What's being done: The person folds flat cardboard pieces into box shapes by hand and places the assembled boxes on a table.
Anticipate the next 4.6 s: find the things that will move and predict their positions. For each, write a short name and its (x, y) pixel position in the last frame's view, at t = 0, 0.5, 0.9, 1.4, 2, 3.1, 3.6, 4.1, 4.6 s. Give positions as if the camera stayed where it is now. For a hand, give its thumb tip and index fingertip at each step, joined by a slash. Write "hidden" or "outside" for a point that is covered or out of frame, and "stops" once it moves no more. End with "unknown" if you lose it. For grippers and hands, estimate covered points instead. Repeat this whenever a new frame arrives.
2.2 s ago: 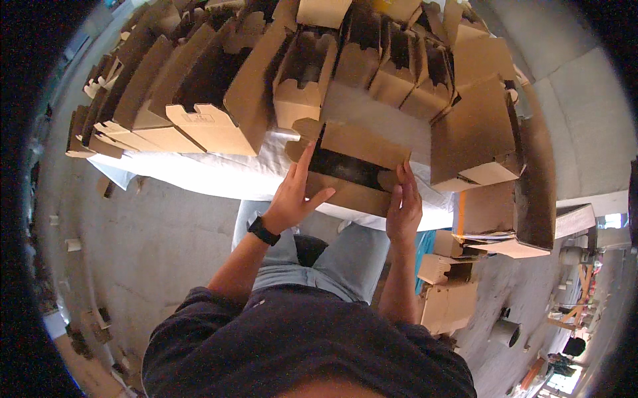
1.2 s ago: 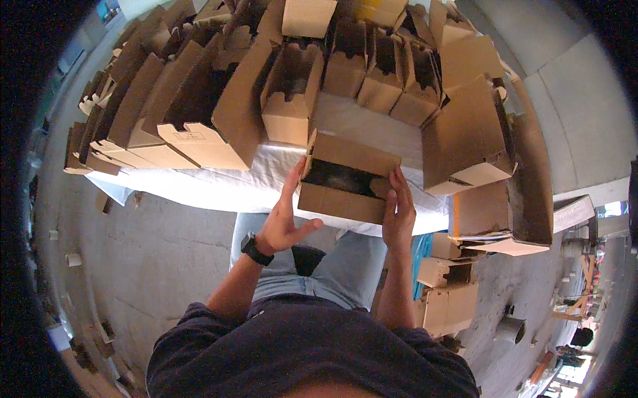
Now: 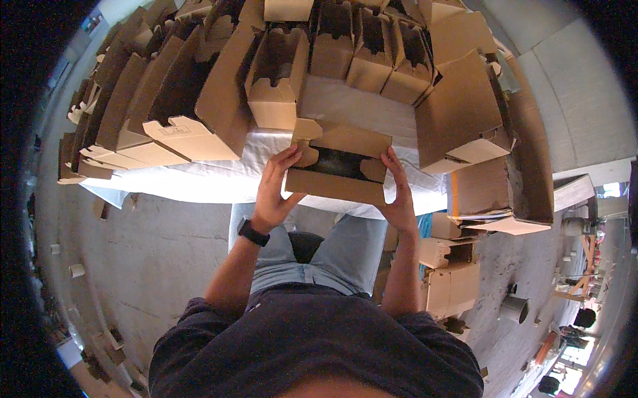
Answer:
small brown cardboard box with tabbed flaps: (339, 162) (342, 159) (340, 158) (349, 152) (355, 157) (355, 162) (357, 157) stops
left hand: (306, 192)/(299, 153) (313, 192)/(289, 153) (311, 188)/(295, 150) (299, 177)/(294, 147) (302, 178)/(306, 155) (303, 180)/(313, 155) (314, 186)/(316, 164) (308, 183)/(307, 140) (326, 160)/(305, 124)
right hand: (365, 194)/(384, 155) (367, 194)/(405, 161) (381, 187)/(369, 160) (385, 184)/(385, 147) (388, 188)/(403, 155) (400, 190)/(401, 160) (388, 187)/(410, 158) (391, 189)/(405, 161) (422, 183)/(421, 156)

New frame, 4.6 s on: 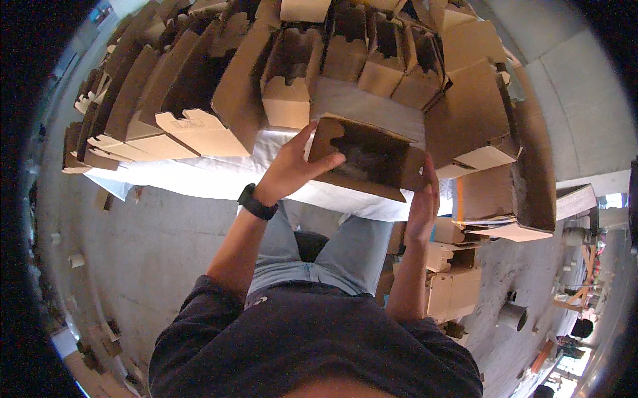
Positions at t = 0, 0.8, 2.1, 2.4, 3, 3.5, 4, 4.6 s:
left hand: (337, 160)/(317, 124) (313, 149)/(313, 134) (316, 166)/(320, 138) (316, 166)/(320, 137) (314, 162)/(311, 131) (313, 165)/(327, 145) stops
right hand: (430, 187)/(429, 160) (423, 187)/(427, 162) (415, 158)/(423, 134) (412, 159)/(416, 134) (404, 174)/(403, 156) (413, 172)/(418, 154) (398, 200)/(414, 170) (382, 190)/(400, 163)

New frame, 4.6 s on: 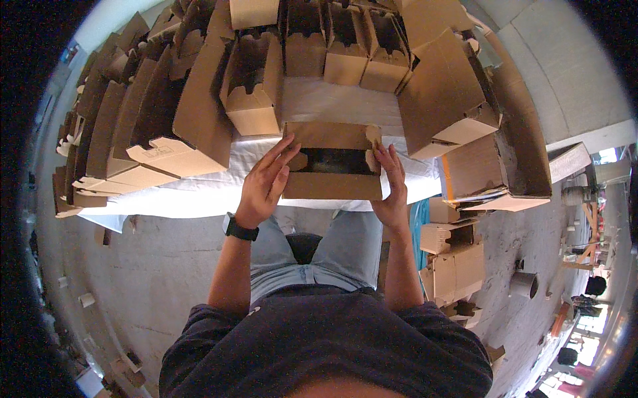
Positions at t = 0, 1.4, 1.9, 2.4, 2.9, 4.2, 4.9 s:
small brown cardboard box with tabbed flaps: (332, 161) (333, 155) (333, 153) (331, 154) (335, 152) (197, 94) (105, 60)
left hand: (284, 167)/(296, 148) (295, 187)/(297, 148) (301, 168)/(294, 142) (299, 168)/(279, 131) (307, 170)/(300, 127) (187, 193)/(157, 146) (98, 56)/(89, 59)
right hand: (363, 182)/(377, 151) (372, 184)/(374, 157) (381, 169)/(380, 150) (372, 165)/(374, 156) (380, 163)/(389, 146) (402, 140)/(399, 131) (377, 145)/(379, 139)

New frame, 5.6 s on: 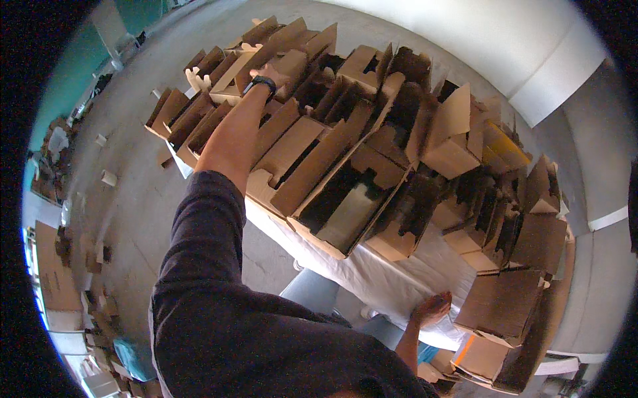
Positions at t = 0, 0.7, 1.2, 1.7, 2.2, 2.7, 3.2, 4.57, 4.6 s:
small brown cardboard box with tabbed flaps: (288, 72) (278, 79) hidden hidden hidden hidden hidden (285, 84) (285, 84)
left hand: (289, 81)/(268, 65) (290, 82)/(276, 76) (285, 91)/(285, 73) (323, 213)/(336, 191) (360, 268)/(378, 257) (371, 291)/(373, 285) (368, 292)/(368, 288) (371, 306)/(379, 299) (370, 308)/(379, 300)
right hand: (437, 295)/(446, 293) (435, 295)/(444, 291) (434, 293)/(443, 290) (431, 298)/(441, 290) (421, 308)/(429, 301) (512, 213)/(525, 208) (505, 137)/(517, 128) (406, 94)/(414, 96) (406, 94)/(415, 96)

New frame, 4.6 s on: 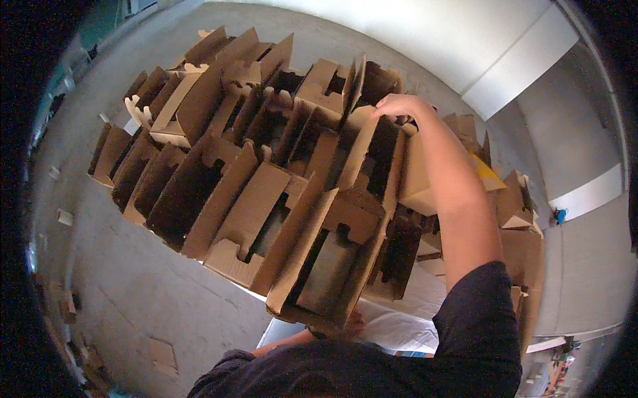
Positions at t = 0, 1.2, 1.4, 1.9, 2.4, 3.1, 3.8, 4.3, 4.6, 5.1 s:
open brown cardboard box: (379, 86) (401, 78) (402, 63) (391, 87) (384, 85) hidden hidden hidden hidden hidden
left hand: (352, 334)/(359, 325) (352, 328)/(353, 322) (353, 330)/(355, 324) (356, 330)/(358, 324) (357, 331)/(359, 325) (351, 319)/(354, 315) (353, 310)/(353, 308) (348, 305)/(350, 304) stops
right hand: (372, 116)/(380, 117) (441, 45)/(444, 49) (441, 34)/(442, 29) (413, 73)/(413, 72) (370, 101)/(376, 104) (403, 259)/(402, 248) outside (483, 345)/(520, 350) (477, 331)/(512, 338) (479, 338)/(507, 346)

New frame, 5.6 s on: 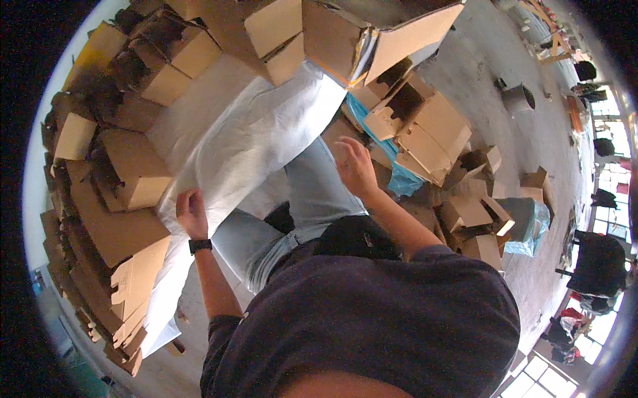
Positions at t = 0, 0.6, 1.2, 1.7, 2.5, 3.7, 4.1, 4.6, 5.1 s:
flat folded cardboard box blank: (435, 137) (433, 137) (496, 134) (220, 61) (156, 216) (202, 141) (153, 214) (163, 210) (151, 221)
left hand: (198, 196)/(195, 192) (195, 197)/(193, 194) (200, 193)/(198, 191) (200, 193)/(197, 190) (212, 219)/(192, 201) (235, 204)/(203, 186) (231, 201)/(172, 202) (221, 210)/(168, 200) (209, 207)/(163, 201)
right hand: (338, 159)/(339, 143) (424, 160)/(418, 162) (487, 159)/(482, 150) (325, 119)/(329, 96) (241, 238)/(215, 195) (255, 139)/(245, 112) (240, 210)/(212, 196) (243, 201)/(220, 184) (231, 215)/(208, 188)

